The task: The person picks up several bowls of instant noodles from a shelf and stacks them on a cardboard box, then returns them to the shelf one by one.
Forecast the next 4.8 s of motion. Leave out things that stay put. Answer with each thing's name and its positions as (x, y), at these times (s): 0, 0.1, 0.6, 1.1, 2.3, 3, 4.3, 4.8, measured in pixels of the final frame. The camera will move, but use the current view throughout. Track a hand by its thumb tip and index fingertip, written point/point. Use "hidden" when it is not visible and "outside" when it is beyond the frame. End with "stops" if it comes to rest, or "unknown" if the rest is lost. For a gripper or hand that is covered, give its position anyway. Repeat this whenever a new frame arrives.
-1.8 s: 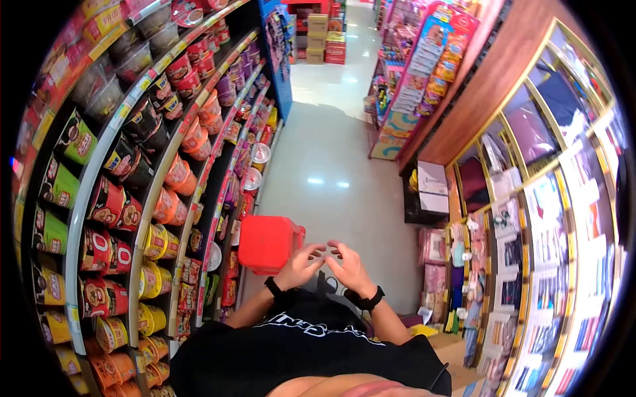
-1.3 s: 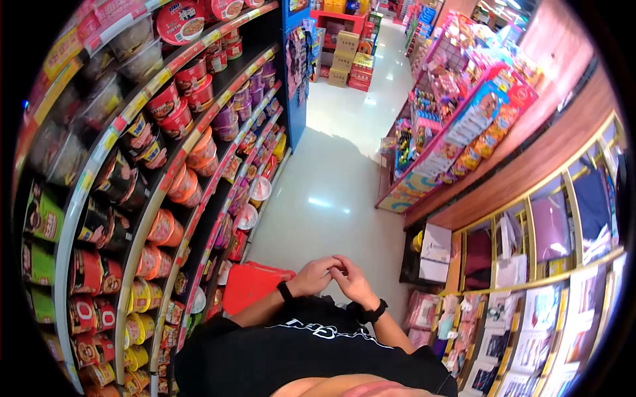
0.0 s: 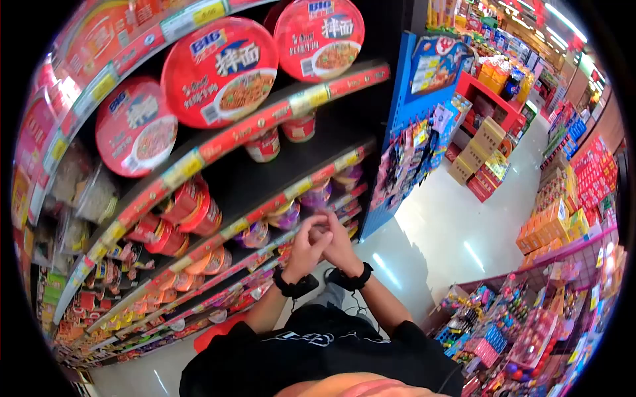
red instant noodle bowl: (297, 116) (299, 117) (310, 123) (323, 130) outside outside hidden hidden
left hand: (329, 232)/(325, 217) (322, 190)/(315, 176) (283, 132)/(283, 125) (344, 139)/(294, 135) outside outside unknown
right hand: (312, 229)/(319, 209) (310, 196)/(321, 175) (305, 113)/(304, 106) (338, 135)/(331, 121) outside outside unknown

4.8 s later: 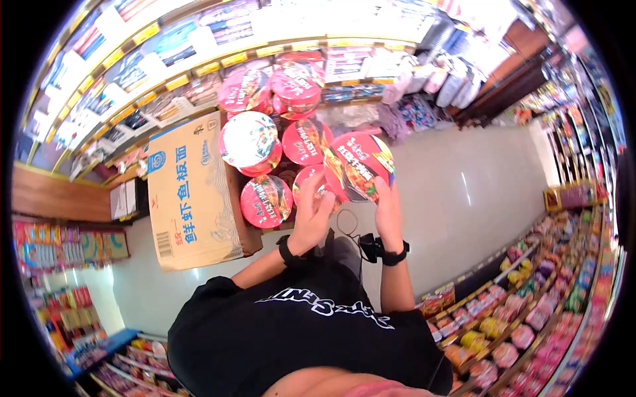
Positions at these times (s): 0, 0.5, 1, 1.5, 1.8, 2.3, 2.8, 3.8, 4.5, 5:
red instant noodle bowl: (359, 167) (295, 140) (288, 127) stops
left hand: (331, 192)/(323, 171) (303, 151)/(283, 140) (300, 220)/(296, 209) (239, 329)/(232, 320) (199, 343)/(189, 336) (147, 326)/(142, 321) (126, 316)/(127, 314) (158, 344)/(162, 344) (102, 365)/(103, 366) (94, 387)/(99, 395)
right hand: (380, 175)/(375, 164) (328, 124)/(320, 113) (342, 152)/(343, 128) (234, 331)/(224, 318) (193, 349)/(182, 342) (139, 327)/(134, 332) (123, 319)/(122, 322) (91, 319)/(91, 318) (88, 353)/(89, 355) (92, 385)/(93, 387)

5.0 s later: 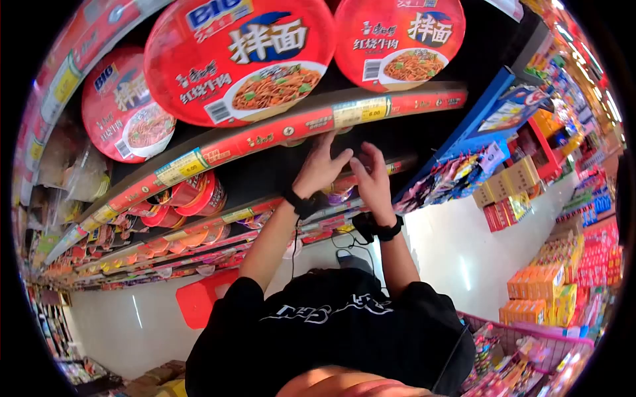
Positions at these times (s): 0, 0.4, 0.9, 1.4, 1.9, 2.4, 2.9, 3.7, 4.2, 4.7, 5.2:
red instant noodle bowl: (344, 128) (355, 135) (369, 146) (323, 275) outside outside outside (113, 376) (95, 385) outside outside
left hand: (349, 150)/(335, 125) (349, 129)/(344, 122) (362, 158)/(329, 139) (338, 294)/(279, 277) outside/(261, 394) outside outside (121, 379)/(121, 380) (103, 386)/(105, 391) outside outside
right hand: (353, 159)/(364, 143) (363, 119)/(362, 113) (380, 145)/(383, 124) (345, 260)/(325, 237) outside/(251, 385) outside outside (109, 369)/(110, 367) (92, 379)/(94, 380) outside outside

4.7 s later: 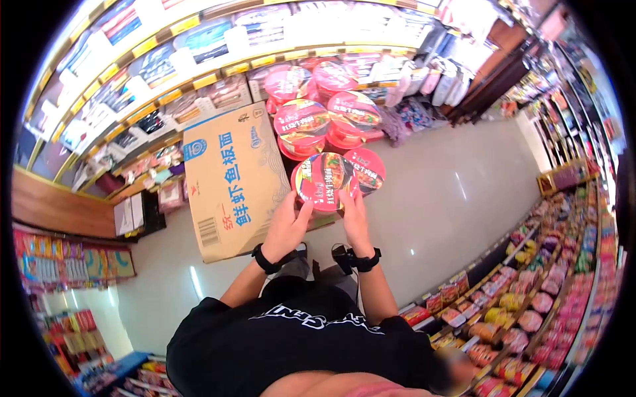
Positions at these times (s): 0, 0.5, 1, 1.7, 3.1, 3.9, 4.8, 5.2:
left hand: (308, 201)/(304, 189) (306, 203)/(285, 193) (257, 310)/(249, 304) (180, 345)/(176, 338) (96, 360)/(94, 358) (94, 391)/(96, 393) unknown
right hand: (343, 189)/(343, 179) (340, 189)/(339, 166) (281, 285)/(277, 266) (185, 339)/(176, 333) (98, 363)/(100, 368) (102, 395)/outside outside unknown

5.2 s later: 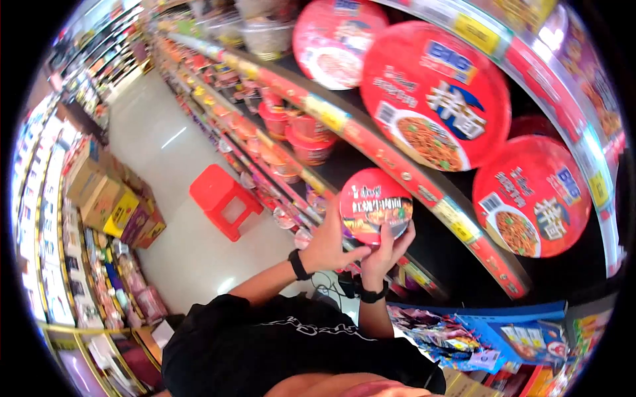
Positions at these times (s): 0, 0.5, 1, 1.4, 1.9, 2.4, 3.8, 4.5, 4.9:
red instant noodle bowl: (376, 206) (193, 247) (128, 238) (101, 211) (96, 182) (99, 129) (82, 136) stops
left hand: (367, 249)/(347, 192) (196, 266)/(200, 244) (132, 257)/(133, 241) (107, 228)/(107, 226) (94, 194)/(96, 194) (97, 137)/(98, 137) (89, 133)/(85, 139) (111, 138)/(112, 144) (150, 123)/(155, 122)
right hand: (389, 223)/(405, 211) (216, 247)/(225, 226) (148, 231)/(152, 219) (108, 202)/(109, 198) (104, 179)/(107, 174) (107, 125)/(111, 123) (83, 132)/(82, 138) (95, 131)/(96, 137) (118, 133)/(119, 137)

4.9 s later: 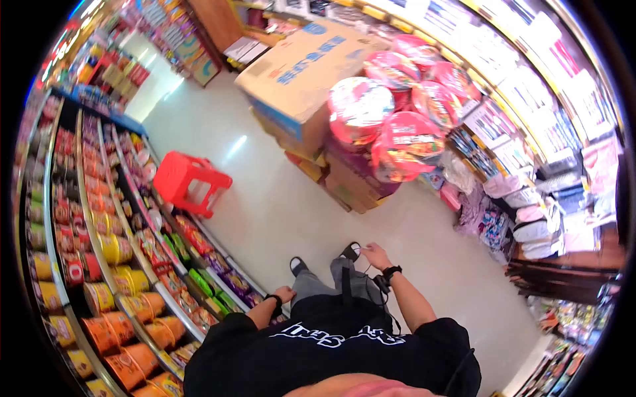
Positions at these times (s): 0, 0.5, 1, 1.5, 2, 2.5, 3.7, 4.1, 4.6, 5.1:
left hand: (296, 288)/(290, 292) (293, 294)/(288, 295) (315, 310)/(310, 311) (314, 293)/(312, 294) (334, 302)/(330, 300) (320, 306)/(317, 309) (289, 296)/(289, 298) (256, 296)/(257, 298) (222, 251)/(225, 257) (209, 186)/(210, 190)
right hand: (358, 248)/(364, 246) (338, 252)/(344, 250) (362, 245)/(367, 243) (380, 256)/(381, 259) (363, 258)/(367, 258) (373, 265)/(376, 270) (340, 255)/(346, 257) (279, 247)/(285, 241) (239, 200)/(245, 197) (228, 171)/(234, 172)

